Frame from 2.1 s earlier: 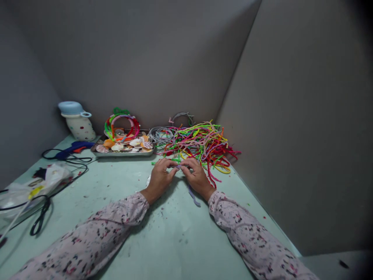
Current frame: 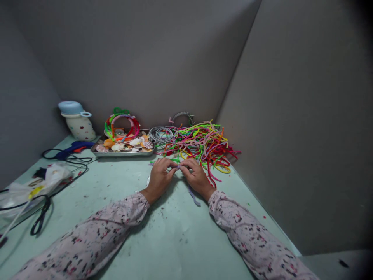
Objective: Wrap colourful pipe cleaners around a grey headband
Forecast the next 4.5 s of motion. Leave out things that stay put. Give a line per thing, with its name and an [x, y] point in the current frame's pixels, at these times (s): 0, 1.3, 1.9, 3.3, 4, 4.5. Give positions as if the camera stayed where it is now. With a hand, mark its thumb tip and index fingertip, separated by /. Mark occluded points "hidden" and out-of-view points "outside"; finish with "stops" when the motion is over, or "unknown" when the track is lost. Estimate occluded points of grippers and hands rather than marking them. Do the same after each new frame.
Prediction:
lilac pipe cleaner: [176, 166] [164, 163] [163, 163] [167, 161] [168, 160] [168, 157]
left hand: [177, 168]/[177, 168] [178, 165]/[177, 173] [176, 164]/[176, 173] stops

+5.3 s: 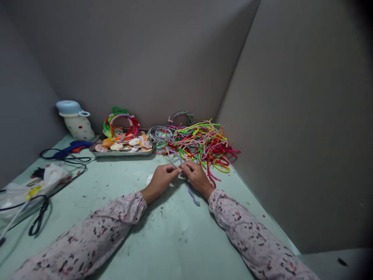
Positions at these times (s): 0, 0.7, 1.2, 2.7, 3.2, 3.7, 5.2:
left hand: [182, 170]/[179, 176] [181, 169]/[178, 175] [181, 168]/[179, 175] [177, 163]/[174, 169] stops

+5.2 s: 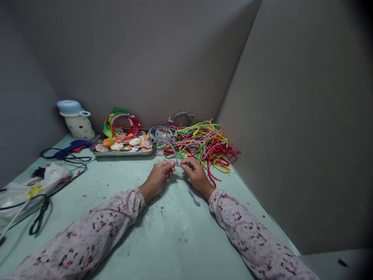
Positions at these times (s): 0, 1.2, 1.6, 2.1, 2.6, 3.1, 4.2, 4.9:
lilac pipe cleaner: [174, 151] [176, 150] [176, 151] [174, 151] [168, 152] [164, 153] [160, 159] [159, 169]
thin grey headband: [168, 159] [174, 162] [173, 161] [179, 164] stops
left hand: [176, 162]/[174, 167] [175, 161]/[175, 167] [169, 161]/[169, 158] [176, 166]/[179, 165] stops

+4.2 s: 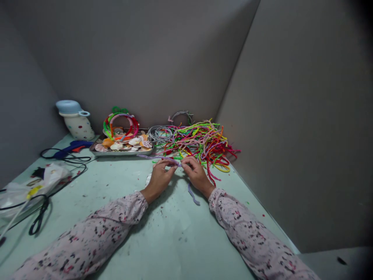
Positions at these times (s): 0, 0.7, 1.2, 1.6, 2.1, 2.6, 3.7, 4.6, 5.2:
lilac pipe cleaner: [160, 159] [158, 169] [159, 173] [160, 177] [160, 178] [162, 183] [165, 187] stops

